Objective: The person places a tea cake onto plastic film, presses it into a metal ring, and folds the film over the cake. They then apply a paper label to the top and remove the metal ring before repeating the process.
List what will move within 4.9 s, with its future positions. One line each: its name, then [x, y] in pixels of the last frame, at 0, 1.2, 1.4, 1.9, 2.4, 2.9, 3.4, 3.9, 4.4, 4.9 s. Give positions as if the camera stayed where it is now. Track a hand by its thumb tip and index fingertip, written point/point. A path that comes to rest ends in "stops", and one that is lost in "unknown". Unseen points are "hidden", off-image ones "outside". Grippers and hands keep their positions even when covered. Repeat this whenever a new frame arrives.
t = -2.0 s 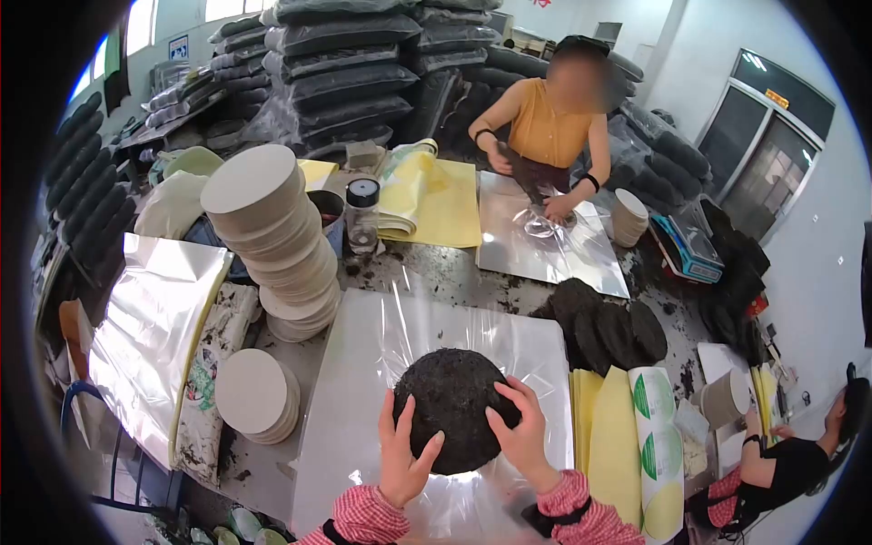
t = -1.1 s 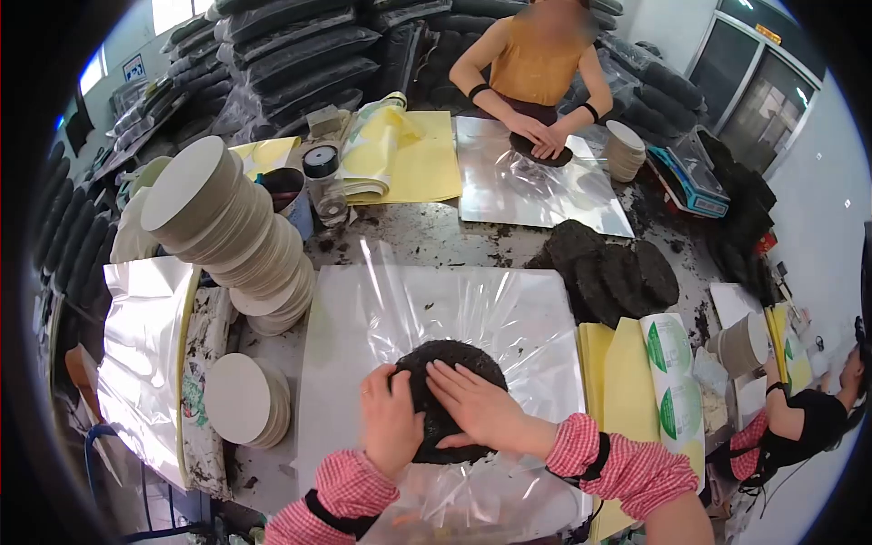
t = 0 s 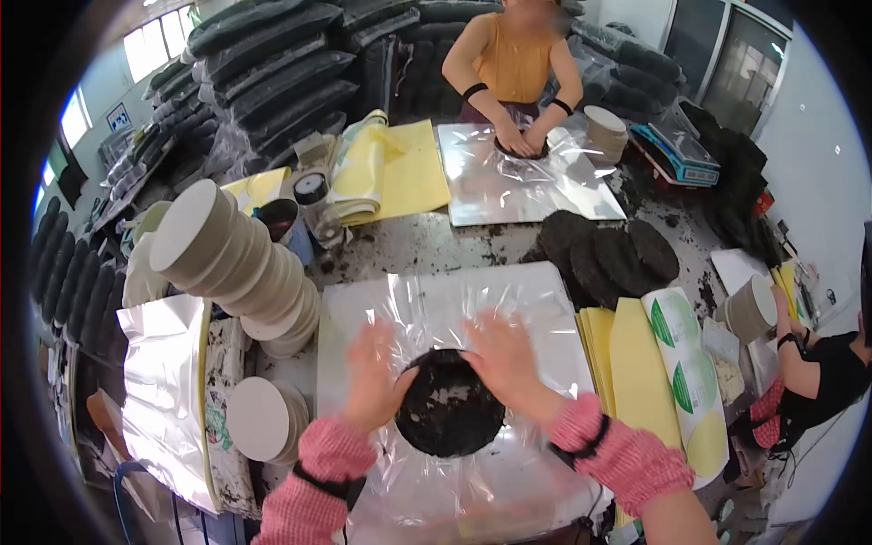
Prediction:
dark round tea cake: [450, 403] [450, 403] [450, 403] [450, 403] [450, 403] [450, 403] [450, 403] [450, 403] [450, 403] [353, 536]
metal ring: [450, 403] [450, 403] [450, 403] [450, 403] [450, 403] [450, 403] [450, 403] [450, 403] [445, 410] [456, 473]
clear plastic film: [450, 402] [469, 376] [475, 383] [466, 395] [461, 402] [448, 406] [448, 406] [448, 406] [448, 406] [358, 534]
round green and white label: [694, 381] [694, 381] [694, 381] [694, 381] [694, 381] [696, 380] [754, 370] [451, 408] [447, 405] [350, 538]
left hand: [400, 372]/[382, 332] [464, 417]/[433, 363] [480, 415]/[470, 386] [467, 418]/[462, 389] [485, 437]/[466, 385] [472, 440]/[462, 385] [471, 431]/[441, 382] [472, 428]/[462, 387] [402, 418]/[388, 394] [446, 511]/[432, 477]
right hand: [474, 355]/[480, 318] [477, 419]/[467, 392] [540, 365]/[533, 347] [477, 409]/[483, 404] [506, 394]/[502, 387] [675, 406]/[679, 393] [751, 389]/[755, 378] [468, 448]/[466, 388] [415, 438]/[403, 392] [401, 488]/[398, 442]

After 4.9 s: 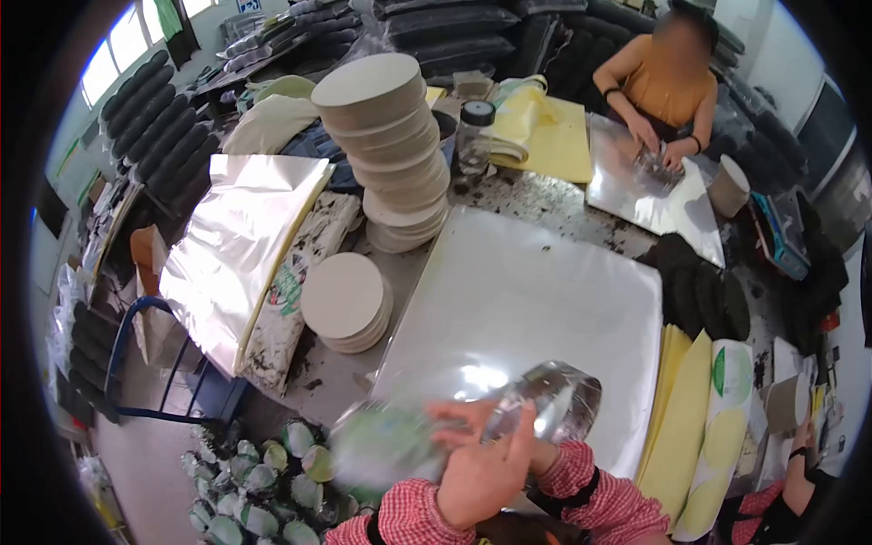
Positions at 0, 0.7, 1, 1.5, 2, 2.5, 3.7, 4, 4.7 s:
dark round tea cake: hidden hidden hidden [739, 305] [739, 305] [739, 300] [543, 349] [542, 350] [536, 360]
metal ring: [545, 411] [504, 406] [505, 406] [501, 389] [538, 353] stops
round cardboard disc: hidden [344, 295] [344, 295] [344, 295] [344, 297] [391, 292] hidden hidden hidden
left hand: [514, 448]/[527, 406] [391, 445]/[389, 436] [384, 451]/[386, 436] [393, 437]/[395, 435] [355, 341]/[351, 307] [389, 344]/[390, 307] [509, 341]/[517, 304] [510, 342]/[517, 307] [504, 380]/[524, 322]
right hand: [465, 415]/[486, 368] [515, 466]/[533, 438] [515, 464]/[533, 445] [490, 463]/[498, 420] [631, 471]/[640, 450] [734, 327]/[745, 315] [569, 401]/[559, 373] [538, 362]/[542, 345] [511, 397]/[527, 325]

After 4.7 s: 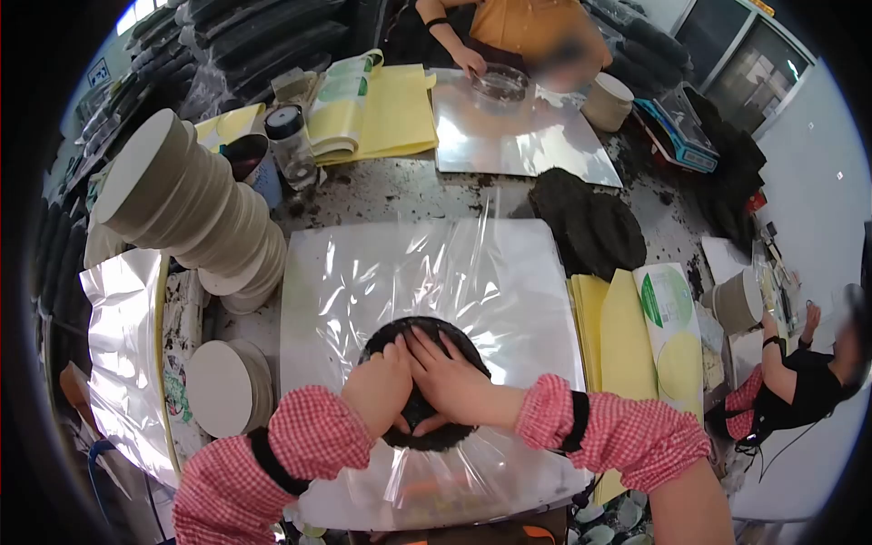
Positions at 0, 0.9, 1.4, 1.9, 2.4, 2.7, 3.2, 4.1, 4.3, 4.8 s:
clear plastic film: [429, 375] [429, 374] [461, 358] [422, 353] [416, 362] [422, 374] stops
round green and white label: [665, 298] [665, 298] [665, 298] [665, 298] [665, 298] [665, 298] [665, 298] [693, 265] [605, 261] [428, 389]
label backing sheet: [674, 352] [674, 352] [674, 352] [674, 352] [674, 352] [674, 352] [674, 352] [670, 323] [675, 361] [675, 361]
left hand: [402, 411]/[398, 343] [320, 348]/[314, 332] [403, 429]/[397, 396] [429, 399]/[405, 350] [423, 379]/[417, 367] [441, 401]/[424, 352] [456, 403]/[444, 350] [454, 405]/[443, 351] [456, 402]/[436, 345] [455, 406]/[461, 371]
right hand: [417, 427]/[401, 347] [574, 324]/[578, 296] [462, 438]/[498, 342] [434, 404]/[423, 372] [435, 364]/[428, 357] [442, 390]/[436, 381] [469, 342]/[469, 334] [706, 281]/[702, 281] [603, 337]/[606, 298] [433, 400]/[440, 331]

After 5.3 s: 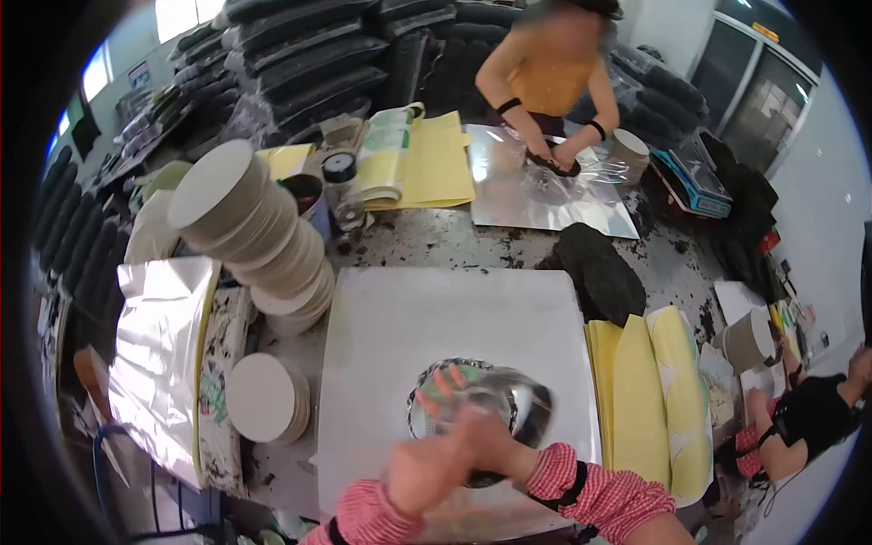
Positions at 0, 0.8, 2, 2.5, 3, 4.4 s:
dark round tea cake: hidden hidden [620, 287] [620, 287] [628, 255] [456, 394]
metal ring: [496, 422] [449, 477] [463, 396] stops
clear plastic film: hidden [450, 416] [455, 408] [462, 397] stops
round cardboard disc: [260, 396] [260, 396] [260, 396] [259, 393] [464, 390] hidden
left hand: [440, 436]/[440, 401] [355, 511]/[346, 503] [349, 515]/[354, 511] [285, 425]/[270, 401] [451, 444]/[460, 420] [422, 384]/[425, 359]
right hand: [431, 437]/[425, 388] [483, 497]/[480, 465] [473, 470]/[483, 434] [592, 367]/[610, 336] [635, 297]/[643, 272] [460, 436]/[447, 370]

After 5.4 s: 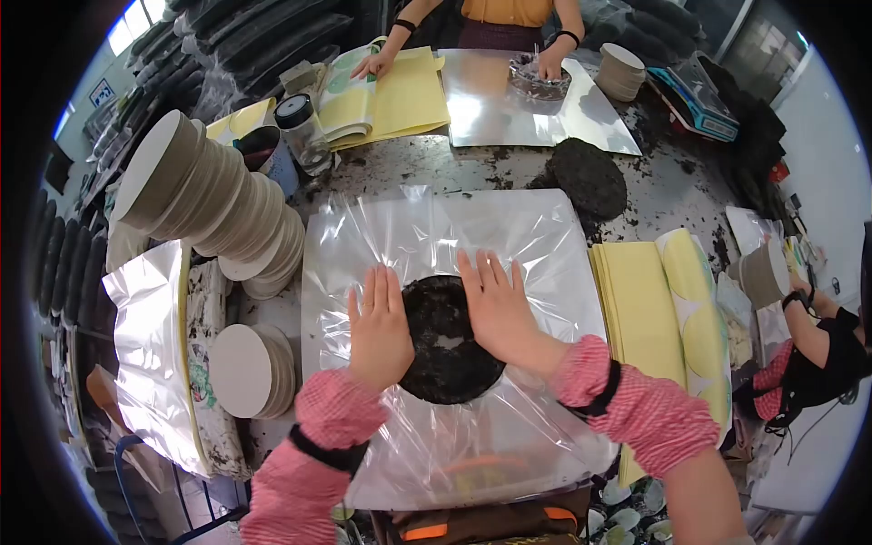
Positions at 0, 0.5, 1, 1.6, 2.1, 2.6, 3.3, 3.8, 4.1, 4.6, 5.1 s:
clear plastic film: [452, 343] [445, 348] [445, 344] [439, 328] [439, 335] [443, 341] stops
round green and white label: hidden hidden hidden hidden hidden hidden hidden [724, 407] [728, 404] [820, 374] [445, 349]
left hand: [397, 326]/[387, 272] [314, 385]/[320, 386] [431, 389]/[421, 368] [458, 367]/[428, 307] [451, 374]/[446, 355] [419, 376]/[409, 317] [466, 380]/[448, 317] [470, 394]/[456, 321] [467, 392]/[457, 318] [473, 386]/[458, 322] [471, 381]/[467, 335]
right hand: [475, 304]/[462, 256] [595, 332]/[589, 313] [504, 382]/[526, 299] [499, 320]/[493, 286] [415, 355]/[424, 320] [435, 373]/[435, 359] [488, 298]/[492, 270] [638, 378]/[651, 383] [691, 423]/[702, 408] [811, 396]/[811, 391] [462, 406]/[468, 327]

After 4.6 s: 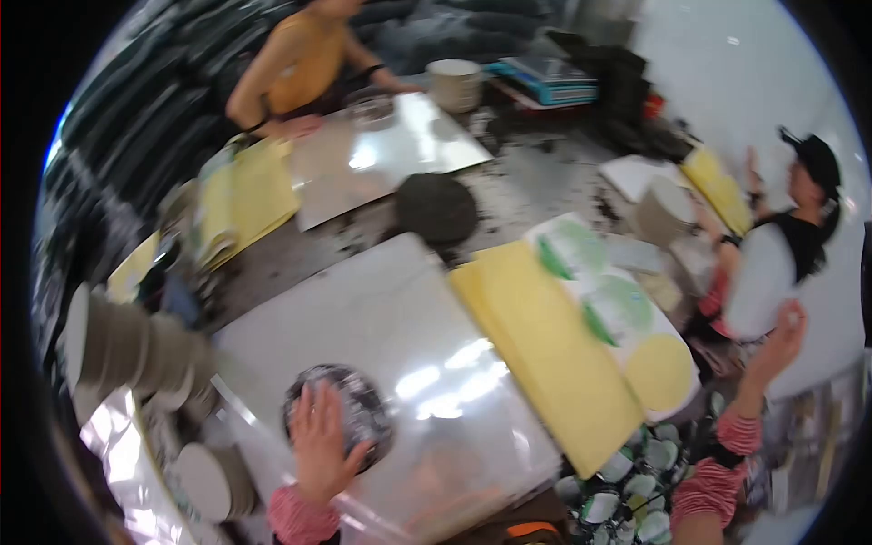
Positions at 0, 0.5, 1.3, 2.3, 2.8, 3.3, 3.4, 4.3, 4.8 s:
dark round tea cake: [436, 208] [436, 208] [436, 208] [436, 208] [436, 208] [436, 208] [436, 208] [466, 169] [359, 243]
metal ring: [338, 420] [338, 420] [373, 449] [357, 469] [375, 494] [336, 423] [335, 409] stops
clear plastic film: hidden hidden hidden [342, 439] [349, 434] [349, 435] [357, 420] [349, 403] [349, 403]
round green and white label: [758, 283] [306, 425] [298, 427] hidden hidden hidden hidden hidden hidden
round cardboard disc: [203, 481] [203, 481] [203, 481] [203, 481] [203, 481] [203, 481] [203, 481] [328, 403] [343, 403]
left hand: [369, 444]/[333, 394] [364, 440]/[346, 403] [335, 462]/[318, 423] outside outside outside outside [335, 466]/[337, 450] [379, 422]/[372, 378]
right hand: [758, 310]/[756, 304] [355, 465]/[333, 398] [323, 432]/[309, 385] [408, 503]/[399, 479] [433, 521]/[436, 502] [378, 486]/[365, 448] [383, 469]/[375, 426] [485, 195]/[483, 187] [407, 256]/[393, 247]

